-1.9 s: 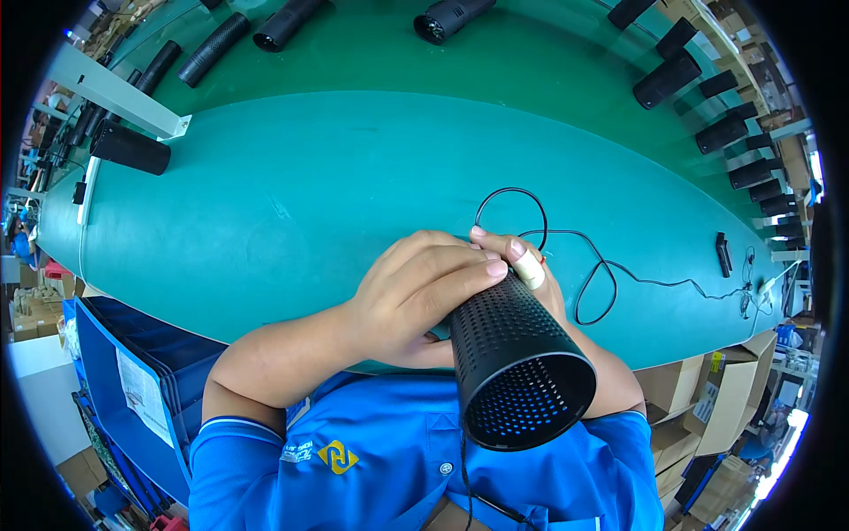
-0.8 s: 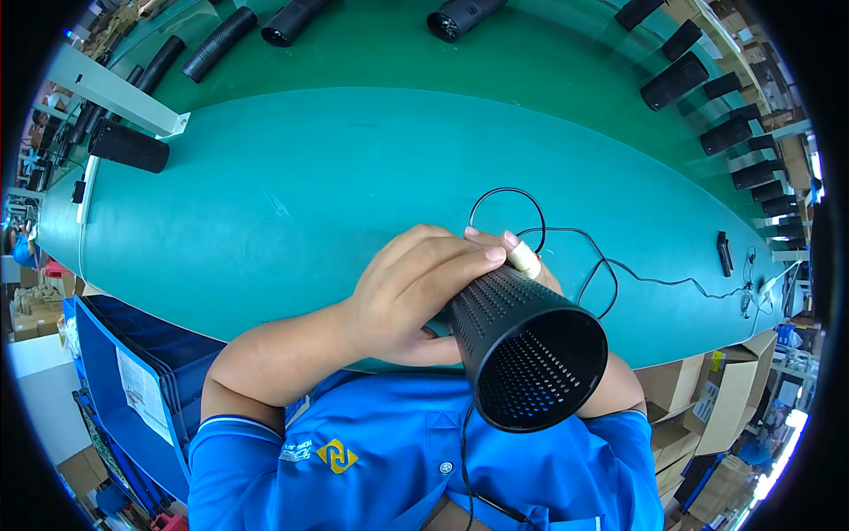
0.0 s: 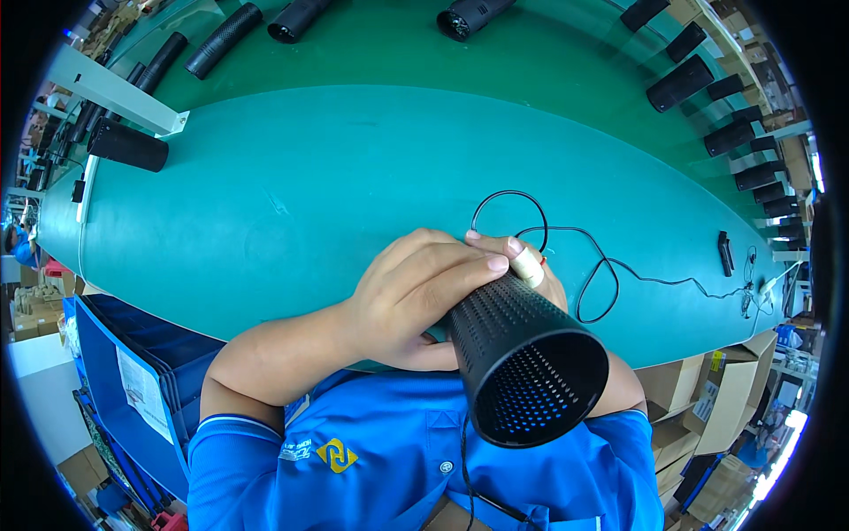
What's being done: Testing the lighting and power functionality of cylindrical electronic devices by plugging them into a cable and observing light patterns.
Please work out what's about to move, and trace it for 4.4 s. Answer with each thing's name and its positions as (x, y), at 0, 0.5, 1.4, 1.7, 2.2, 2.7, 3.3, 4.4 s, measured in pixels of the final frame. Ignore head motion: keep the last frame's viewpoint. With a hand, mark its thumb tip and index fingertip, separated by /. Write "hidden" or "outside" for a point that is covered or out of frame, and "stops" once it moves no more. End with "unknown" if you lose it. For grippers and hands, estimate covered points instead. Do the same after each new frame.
black perforated cylindrical device: (523, 350) (496, 244) (360, 227) (445, 265) (422, 193) (484, 362) (385, 192) (379, 184)
left hand: (485, 303)/(498, 267) (477, 322)/(473, 233) (439, 318)/(417, 197) (454, 328)/(448, 230) (438, 287)/(429, 200) (455, 320)/(455, 250) (370, 228)/(407, 174) (402, 246)/(393, 163)
right hand: (468, 305)/(490, 236) (461, 323)/(479, 228) (470, 328)/(537, 207) (428, 370)/(483, 233) (453, 301)/(481, 190) (452, 298)/(461, 237) (455, 286)/(457, 272) (470, 260)/(466, 248)

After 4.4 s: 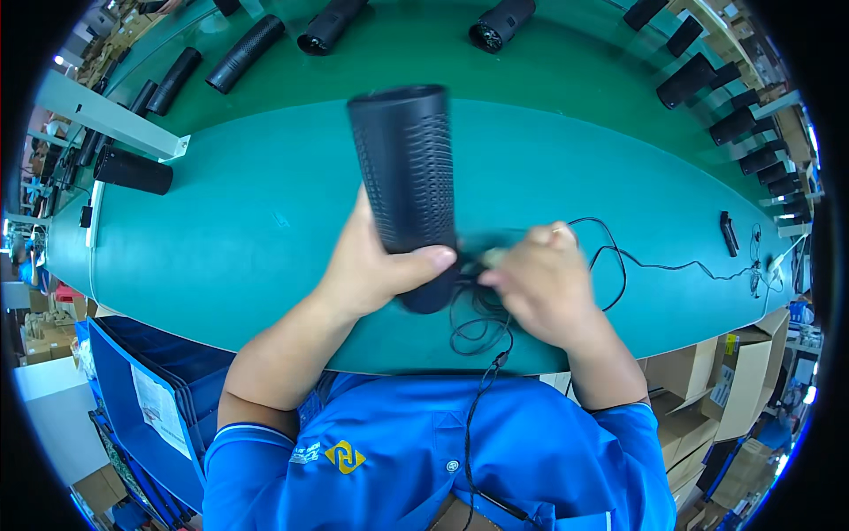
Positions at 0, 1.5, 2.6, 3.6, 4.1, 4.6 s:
black perforated cylindrical device: (409, 196) (393, 228) (473, 318) (377, 173) (365, 168) (370, 171)
black power cable: (604, 231) (612, 223) (603, 226) (599, 210) stops
left hand: (437, 257)/(420, 175) (452, 302)/(412, 189) (453, 335)/(445, 222) (367, 199)/(387, 155) (352, 172)/(376, 150) (346, 171)/(380, 154)
right hand: (500, 265)/(496, 254) (473, 299)/(479, 286) (478, 293)/(479, 273) (499, 244)/(490, 210) (553, 250)/(557, 221) (522, 261)/(524, 247)

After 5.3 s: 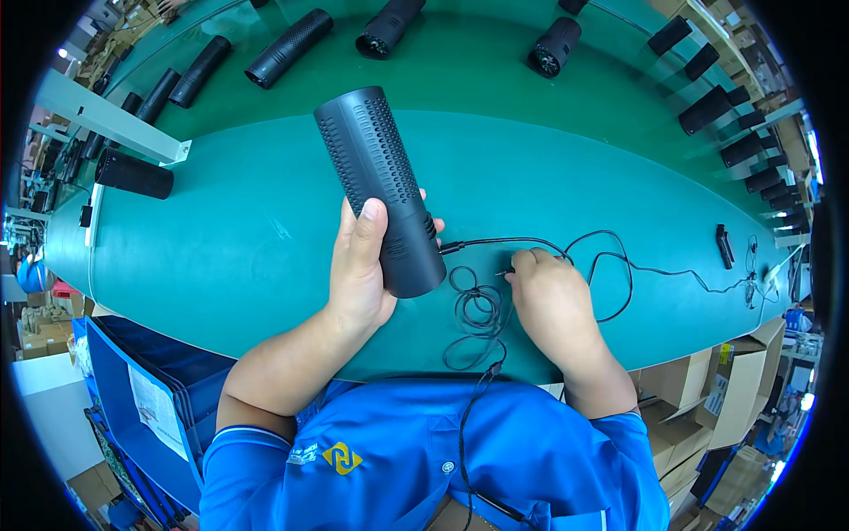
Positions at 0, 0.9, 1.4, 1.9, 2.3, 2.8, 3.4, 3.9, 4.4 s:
black perforated cylindrical device: (382, 192) (396, 206) (404, 214) (404, 210) (396, 203) (388, 213) (379, 216) (381, 257) (418, 361)
black power cable: (606, 234) (606, 234) (606, 234) (606, 234) (590, 240) (590, 240) (595, 237) (594, 236) (597, 245)
thin black coiled audio cable: (478, 312) (470, 337) (467, 346) (461, 348) (465, 341) stops
right hand: (518, 277)/(526, 259) (479, 297)/(492, 246) (466, 319)/(477, 310) (456, 329)/(468, 330) (481, 294)/(490, 286) (501, 300)/(513, 285) (479, 307)/(485, 292) (465, 320)/(472, 303) (467, 312)/(472, 297)

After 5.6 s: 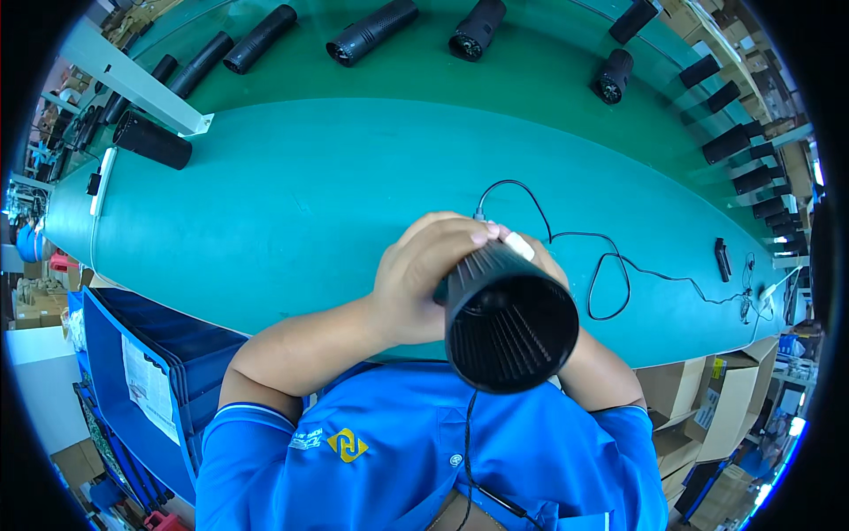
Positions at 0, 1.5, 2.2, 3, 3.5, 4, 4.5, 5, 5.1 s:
black perforated cylindrical device: (507, 312) (468, 196) (276, 214) (156, 413) (195, 413) hidden hidden hidden hidden
black perforated cylindrical device: (613, 76) (613, 76) (613, 76) (613, 76) (613, 76) (613, 76) (613, 76) (557, 67) (491, 89)
black power cable: (594, 236) (604, 231) (554, 312) (492, 157) (523, 212) (564, 275) (571, 276) (581, 281) (572, 284)
thin black coiled audio cable: (470, 412) (470, 412) (331, 357) (412, 243) (440, 240) (464, 267) (514, 255) (515, 267) (510, 273)
left hand: (485, 281)/(485, 226) (448, 265)/(469, 186) (277, 255)/(295, 179) (164, 429)/(155, 413) (190, 409)/(181, 400) (62, 222)/(58, 182) (613, 71)/(596, 41) (529, 83)/(548, 88) (469, 109)/(498, 109)
right hand: (472, 298)/(490, 225) (498, 252)/(496, 225) (388, 284)/(391, 284) (461, 119)/(447, 132) (481, 118)/(460, 116) (565, 164)/(552, 157) (595, 171)/(586, 162) (584, 182)/(569, 194) (567, 190)/(556, 207)

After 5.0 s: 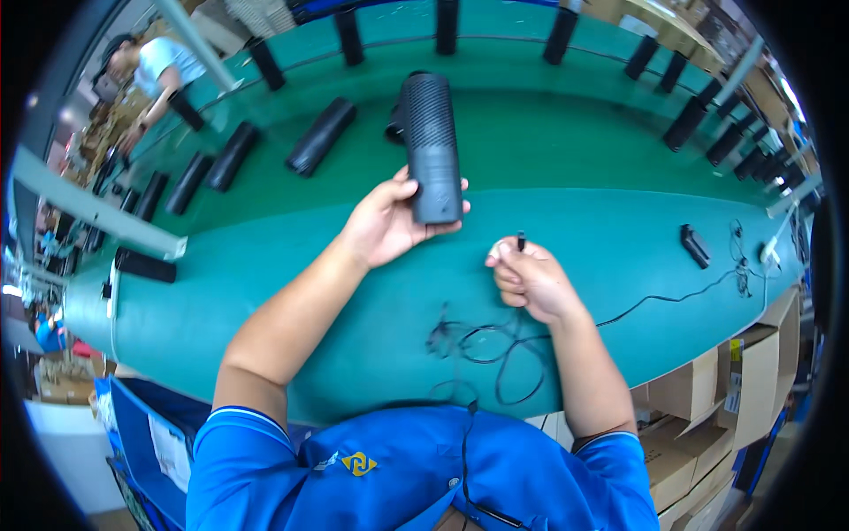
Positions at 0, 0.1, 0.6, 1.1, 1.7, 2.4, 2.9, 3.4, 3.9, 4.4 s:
black perforated cylindrical device: (431, 149) (368, 201) (279, 260) (229, 282) (261, 281) (274, 280) (269, 282) (298, 261) (327, 270) (389, 353)
black power cable: (515, 339) (504, 344) (428, 379) (377, 380) (383, 339) (378, 334) (438, 327) stops
thin black coiled audio cable: (447, 339) (440, 346) (363, 358) (333, 356) (351, 372) (337, 377) (347, 374) (362, 443) stops
left hand: (413, 173)/(444, 164) (360, 221)/(396, 205) (286, 284)/(311, 244) (281, 326)/(273, 261) (303, 329)/(305, 274) (304, 317)/(312, 273) (307, 325)/(307, 269) (326, 302)/(319, 248) (361, 336)/(328, 266) (344, 359)/(291, 297)
right hand: (501, 242)/(490, 258) (482, 257)/(477, 275) (389, 287)/(388, 316) (336, 318)/(347, 333) (352, 336)/(349, 337) (351, 336)/(336, 301) (346, 343)/(358, 336) (407, 281)/(395, 255) (368, 348)/(368, 271) (378, 341)/(363, 286)

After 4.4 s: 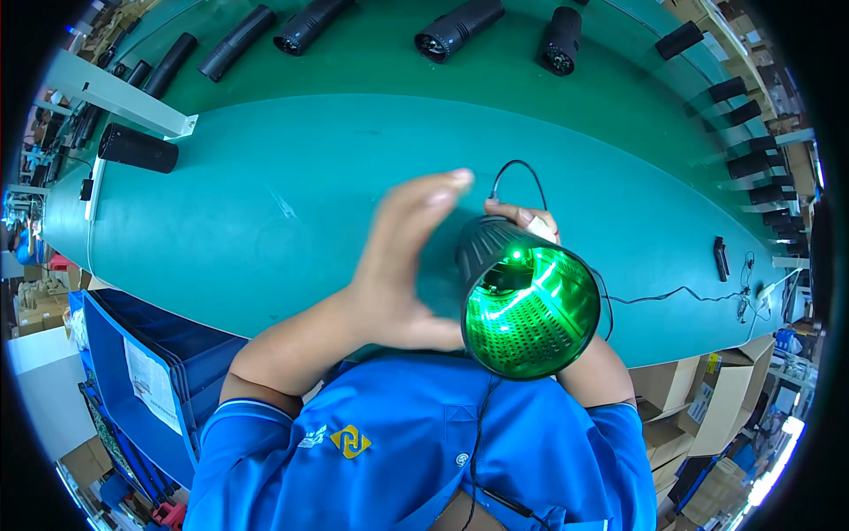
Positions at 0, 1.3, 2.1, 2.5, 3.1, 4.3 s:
black perforated cylindrical device: (520, 295) (543, 290) (527, 307) (531, 309) (548, 366) (558, 363)
left hand: (477, 297)/(464, 203) (494, 284)/(514, 200) (482, 287)/(511, 225) (485, 274)/(504, 228) (495, 316)/(512, 268) (505, 331)/(528, 264)
right hand: (477, 273)/(495, 207) (492, 266)/(524, 204) (482, 271)/(507, 206) (486, 271)/(523, 206) (503, 253)/(486, 269) (494, 271)/(470, 239)

